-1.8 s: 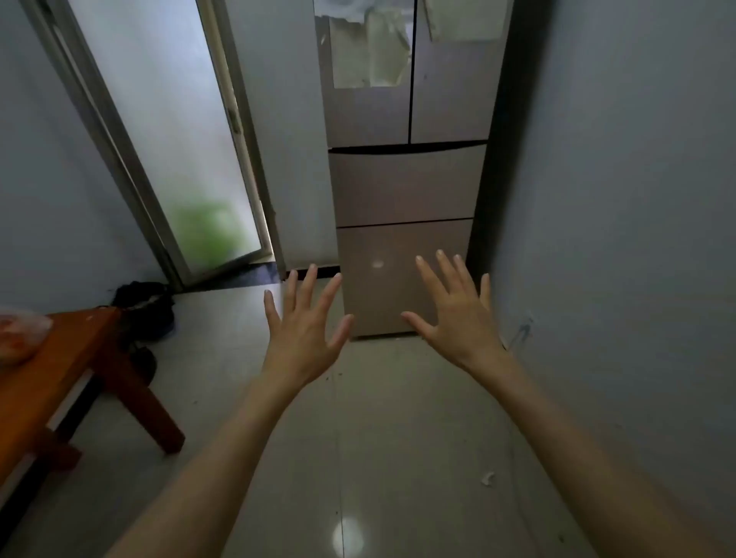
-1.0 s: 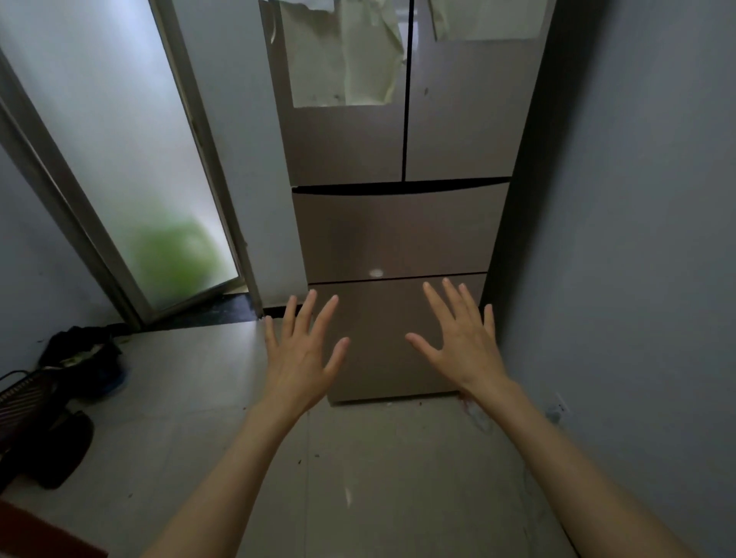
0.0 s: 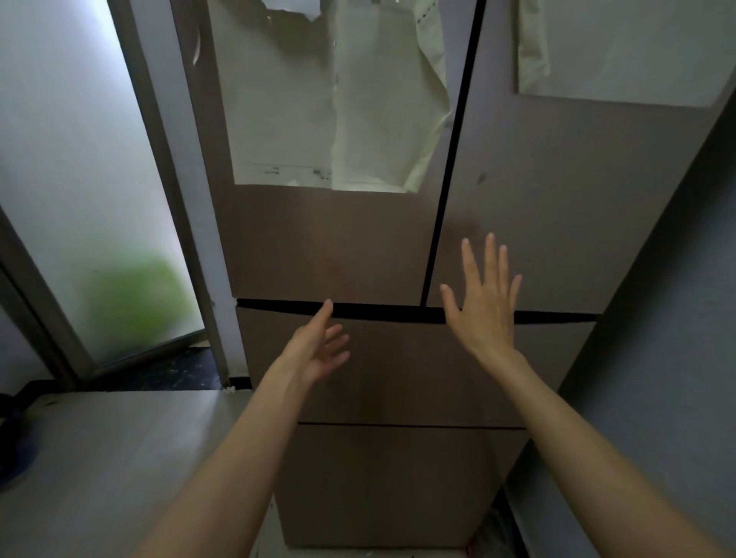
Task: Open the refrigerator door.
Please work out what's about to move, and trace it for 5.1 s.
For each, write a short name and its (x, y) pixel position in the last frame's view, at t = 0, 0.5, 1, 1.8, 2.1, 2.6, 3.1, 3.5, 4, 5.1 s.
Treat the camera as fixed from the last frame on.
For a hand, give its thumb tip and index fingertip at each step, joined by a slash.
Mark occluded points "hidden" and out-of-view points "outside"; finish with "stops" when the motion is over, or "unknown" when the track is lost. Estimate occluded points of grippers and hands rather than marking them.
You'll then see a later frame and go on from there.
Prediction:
left refrigerator door: (328, 155) (325, 160) (324, 151) (320, 161) (327, 180) (326, 191) (256, 177) (205, 159) (23, 143) (182, 133)
left hand: (335, 304)/(332, 320) (331, 270)/(346, 293) (332, 274)/(350, 290) (367, 280)/(383, 289) (360, 298)/(379, 310) (344, 314)/(362, 329) (386, 234)/(406, 184) (287, 214)/(287, 116) (85, 194)/outside (153, 273)/(159, 193)
right hand: (445, 285)/(468, 238) (443, 270)/(466, 229) (452, 265)/(466, 227) (448, 284)/(465, 232) (450, 280)/(461, 234) (414, 278)/(425, 253) (354, 315)/(411, 277) (337, 306)/(399, 259) (189, 308)/(244, 218) (310, 283)/(317, 226)

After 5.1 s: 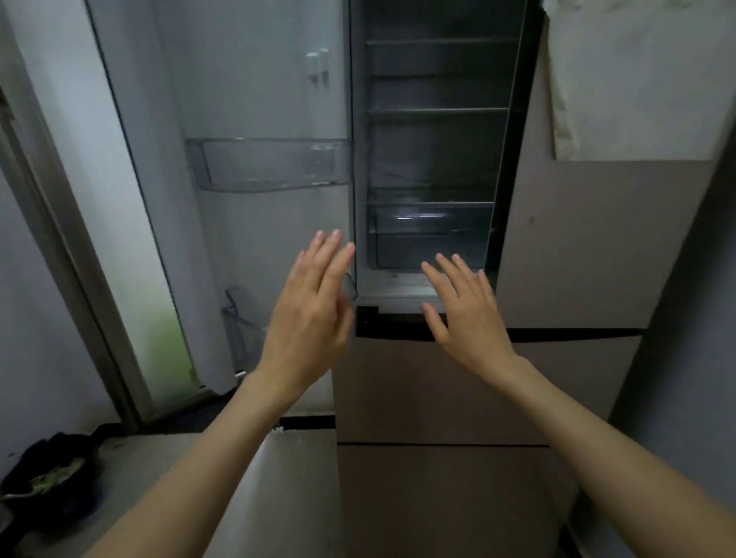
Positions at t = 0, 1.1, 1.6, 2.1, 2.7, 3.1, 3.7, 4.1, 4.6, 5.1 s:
right refrigerator door: (615, 173) (617, 119) (678, 128) outside outside outside outside outside stops
left hand: (341, 296)/(346, 245) (493, 188)/(517, 193) (598, 208)/(614, 207) outside outside outside outside outside (527, 265)/(528, 226) (435, 212)/(432, 220)
right hand: (423, 303)/(425, 263) (514, 235)/(550, 191) (634, 230)/(691, 208) outside outside outside outside outside (573, 281)/(582, 238) (512, 215)/(508, 223)

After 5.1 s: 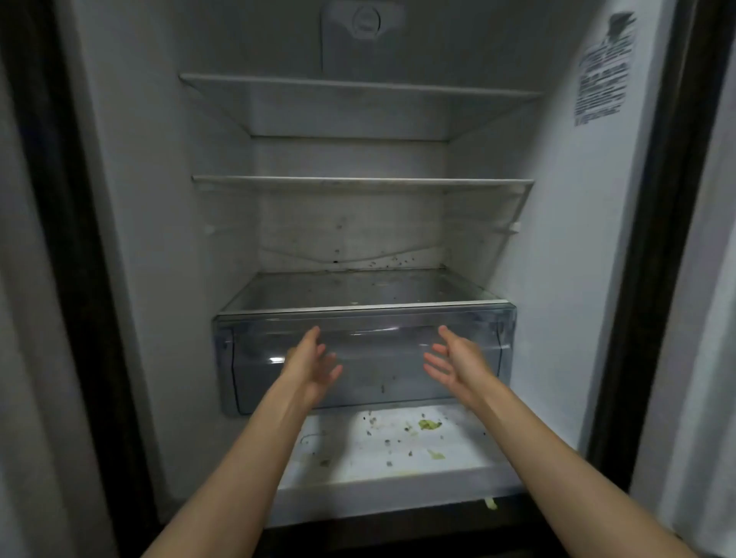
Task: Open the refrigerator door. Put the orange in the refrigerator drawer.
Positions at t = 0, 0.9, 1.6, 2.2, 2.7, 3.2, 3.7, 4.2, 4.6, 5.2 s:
clear refrigerator drawer: (366, 359) (385, 392) (422, 419) hidden hidden hidden hidden hidden hidden hidden
left hand: (321, 327)/(323, 335) (311, 339)/(319, 344) outside unknown
right hand: (437, 329)/(434, 335) (463, 336)/(462, 345) outside unknown

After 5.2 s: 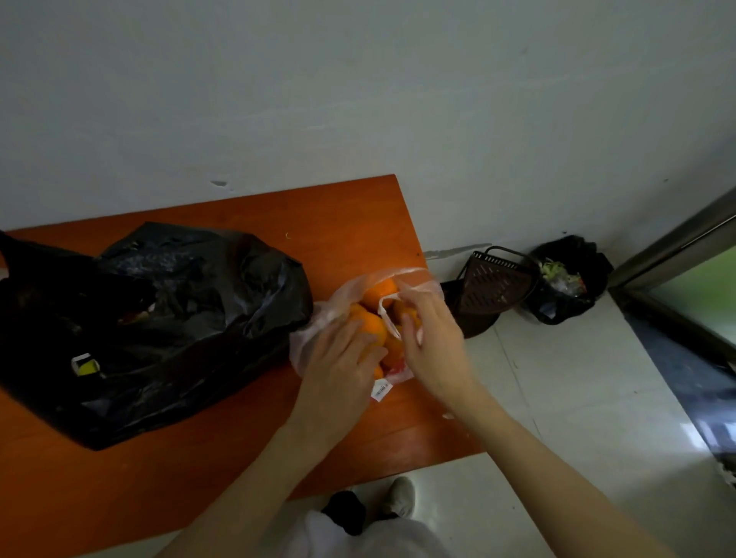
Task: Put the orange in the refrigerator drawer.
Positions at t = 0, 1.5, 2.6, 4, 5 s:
clear plastic bag: (368, 330) (378, 339) stops
orange: (367, 327) (367, 327) (353, 335) hidden hidden
left hand: (374, 365)/(382, 349) (361, 411)/(378, 405) (369, 347)/(353, 302) unknown
right hand: (403, 308)/(397, 293) (437, 340)/(428, 352) (385, 355)/(408, 313) unknown

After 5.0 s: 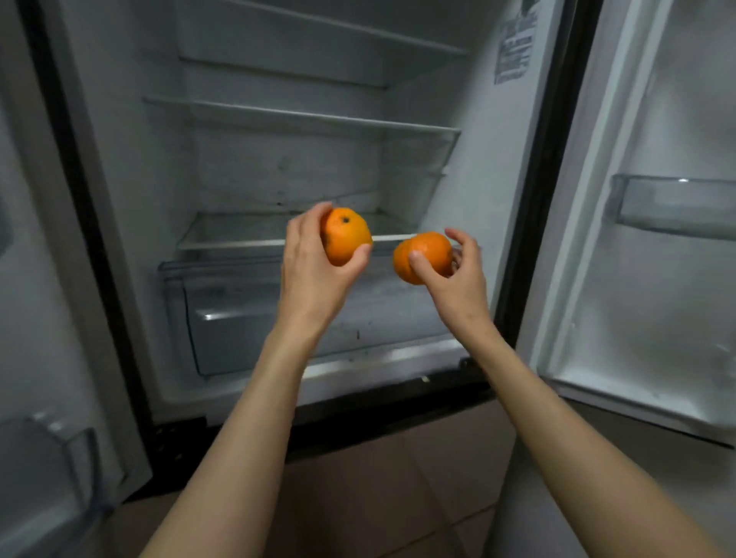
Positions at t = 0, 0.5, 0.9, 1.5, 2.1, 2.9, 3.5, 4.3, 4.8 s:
orange: (344, 236) (338, 258) (343, 318) stops
orange: (423, 258) (377, 259) (380, 310) stops
left hand: (365, 248)/(331, 205) (354, 246)/(340, 239) (350, 243)/(338, 271) (327, 358)/(315, 301) unknown
right hand: (412, 253)/(443, 226) (367, 247)/(372, 239) (362, 242)/(378, 268) (361, 334)/(355, 282) unknown

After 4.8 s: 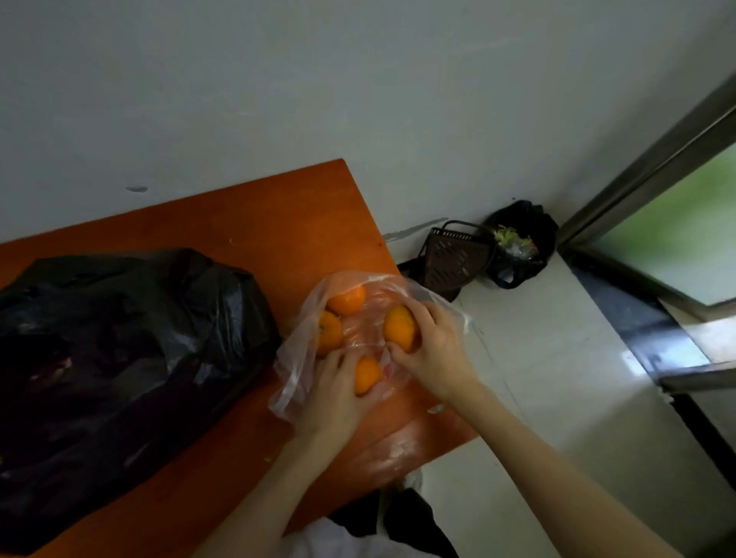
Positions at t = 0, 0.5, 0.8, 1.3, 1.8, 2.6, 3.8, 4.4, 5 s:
orange: (365, 374) (471, 527) outside hidden hidden hidden hidden hidden hidden
orange: (401, 328) (580, 552) outside hidden hidden hidden hidden hidden hidden
left hand: (390, 378)/(373, 347) (474, 475)/(474, 455) outside unknown
right hand: (387, 343)/(401, 291) (541, 549)/(593, 494) outside unknown

